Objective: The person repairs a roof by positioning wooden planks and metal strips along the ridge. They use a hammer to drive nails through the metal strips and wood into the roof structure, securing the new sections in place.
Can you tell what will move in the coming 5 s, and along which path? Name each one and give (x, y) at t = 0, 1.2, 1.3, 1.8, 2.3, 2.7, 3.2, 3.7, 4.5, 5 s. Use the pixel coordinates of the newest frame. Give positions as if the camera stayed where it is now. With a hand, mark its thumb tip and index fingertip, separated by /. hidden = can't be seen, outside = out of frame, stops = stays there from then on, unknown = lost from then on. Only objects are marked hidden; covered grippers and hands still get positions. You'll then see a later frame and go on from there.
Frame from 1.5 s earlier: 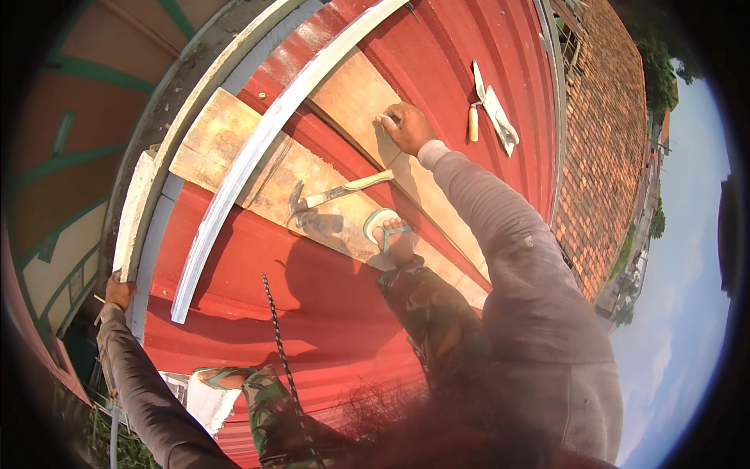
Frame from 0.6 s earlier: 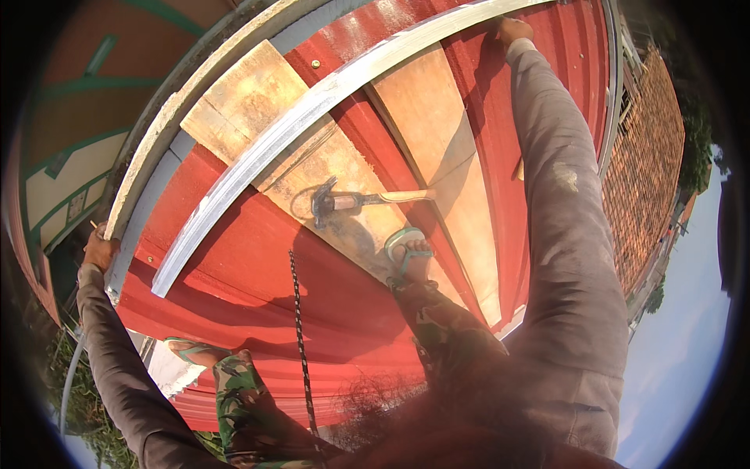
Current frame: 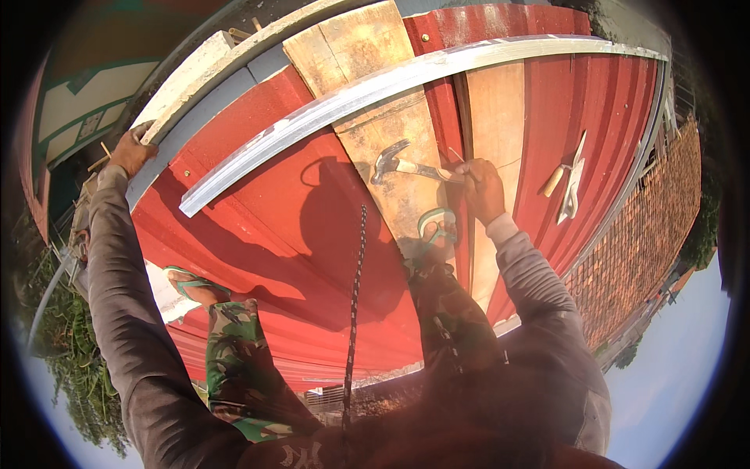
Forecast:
claw hammer: (427, 171) (264, 161) (180, 113) (169, 91) (166, 88) (169, 99) (164, 96) (147, 100) (128, 115) (119, 128)
metal nail: (456, 155) (266, 184) (243, 175) (172, 146) (138, 133) (139, 128) (134, 149) (143, 141) (139, 145) (140, 147)
left hand: (151, 150)/(153, 122) (169, 139)/(168, 128) (162, 140)/(167, 127) (146, 132)/(155, 128) (145, 138)/(152, 132) (146, 131)/(152, 127) (143, 154)/(145, 150) (154, 148)/(152, 149) (148, 150)/(149, 150) (147, 150)/(146, 147)
right hand: (470, 175)/(465, 172) (285, 222)/(279, 202) (198, 185)/(193, 166) (143, 113)/(152, 116) (156, 128)/(163, 111) (171, 114)/(170, 104) (178, 107)/(174, 94) (147, 124)/(159, 111) (109, 149)/(115, 135) (100, 146)/(102, 132)

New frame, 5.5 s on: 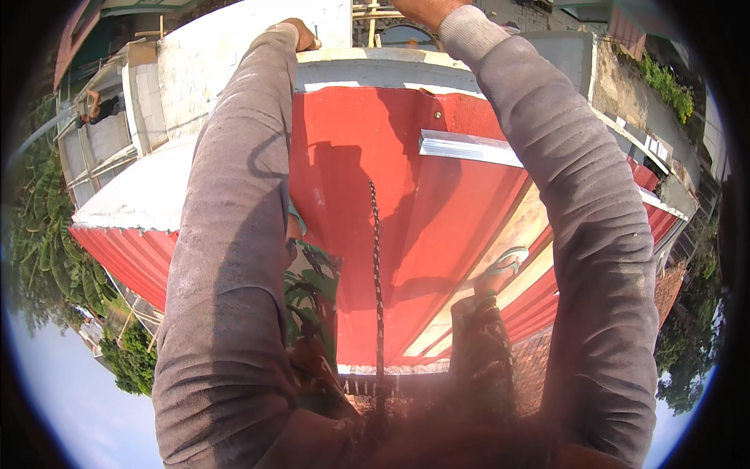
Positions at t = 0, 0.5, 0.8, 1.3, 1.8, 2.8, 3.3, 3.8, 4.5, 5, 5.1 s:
claw hammer: (390, 9) (411, 17) (399, 32) (401, 33) (385, 9) outside (342, 10) (361, 4) outside outside outside
left hand: (314, 47)/(308, 43) (316, 44)/(304, 40) (315, 40)/(300, 39) (273, 40)/(293, 48) (272, 53)/(287, 53) (278, 46)/(294, 47) (270, 59)/(284, 55) (276, 49)/(292, 50) (273, 45)/(289, 49) stops
right hand: outside (410, 28)/(412, 33) (419, 45)/(413, 39) (420, 49)/(416, 41) (407, 32)/(401, 4) outside (362, 0)/outside outside outside (370, 17)/(371, 4) (371, 19)/(368, 8)

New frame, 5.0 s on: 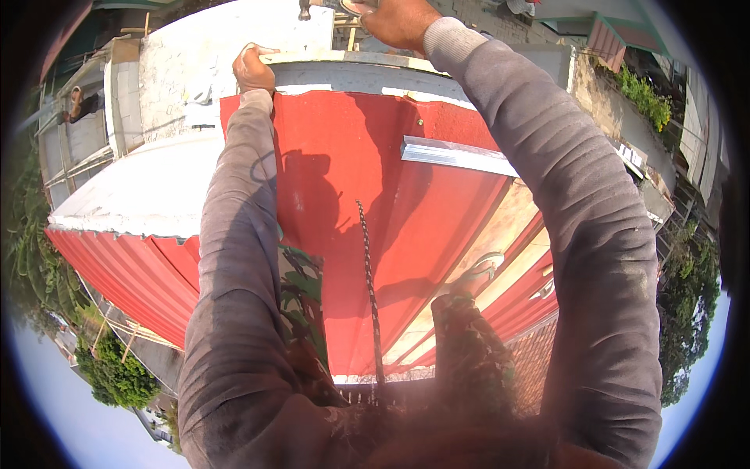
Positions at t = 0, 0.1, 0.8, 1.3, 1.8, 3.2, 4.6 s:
claw hammer: (348, 5) (366, 4) (496, 141) (519, 235) (527, 231) (529, 234) (512, 256)
left hand: (254, 49)/(272, 53) (256, 49)/(273, 53) (230, 52)/(254, 51) (232, 44)/(239, 50) (277, 46)/(229, 55) (512, 140)/(527, 118) (516, 215)/(530, 200)
right hand: (359, 23)/(360, 12) (361, 26)/(357, 15) (502, 209)/(508, 177) (523, 256)/(519, 261) (530, 251)/(526, 251) (526, 256)/(522, 252) (512, 274)/(506, 275)

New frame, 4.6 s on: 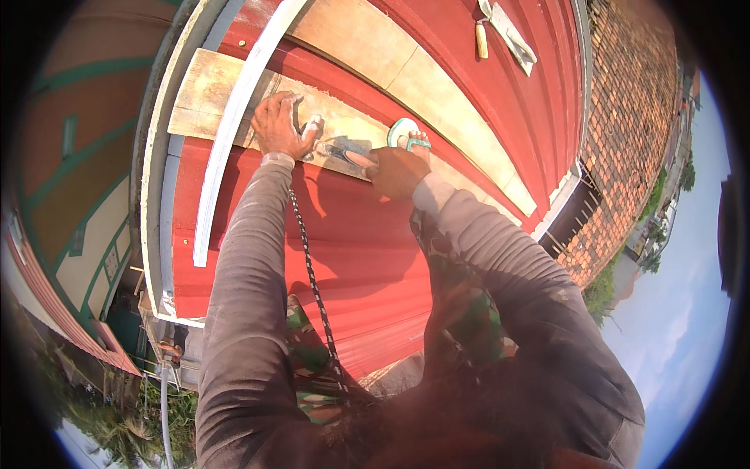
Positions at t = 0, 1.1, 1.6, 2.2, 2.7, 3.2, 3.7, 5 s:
claw hammer: (350, 157) (391, 61) (390, 67) (389, 69) (387, 71) (389, 59) (443, 25) (428, 26)
left hand: (312, 121)/(298, 98) (305, 122)/(296, 100) (303, 124)/(295, 104) (302, 124)/(295, 107) (302, 126)/(294, 107) (272, 122)/(269, 105) (283, 120)/(275, 102) (298, 122)/(292, 102)
right hand: (370, 171)/(376, 170) (400, 81)/(419, 41) (392, 82)/(414, 45) (391, 83)/(414, 45) (390, 83)/(412, 46) (394, 71)/(410, 38) (447, 42)/(456, 41) (427, 41)/(437, 36)

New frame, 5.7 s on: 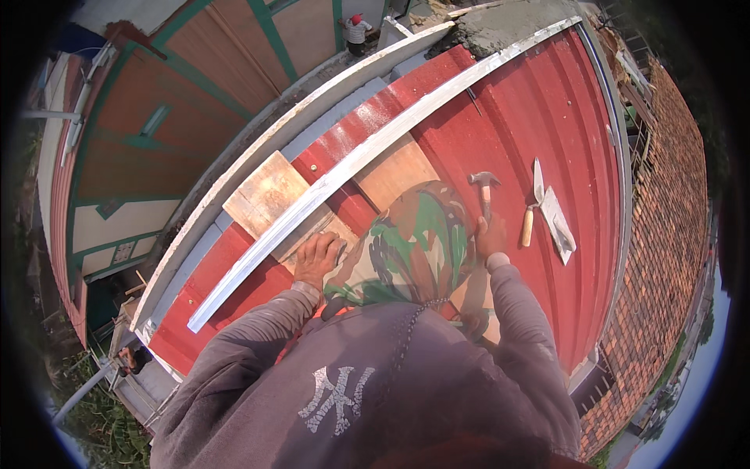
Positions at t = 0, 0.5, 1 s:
claw hammer: (486, 204) (499, 186) (486, 203)
right hand: (481, 219)/(490, 215) (495, 231)/(501, 231) (481, 218)/(489, 217)

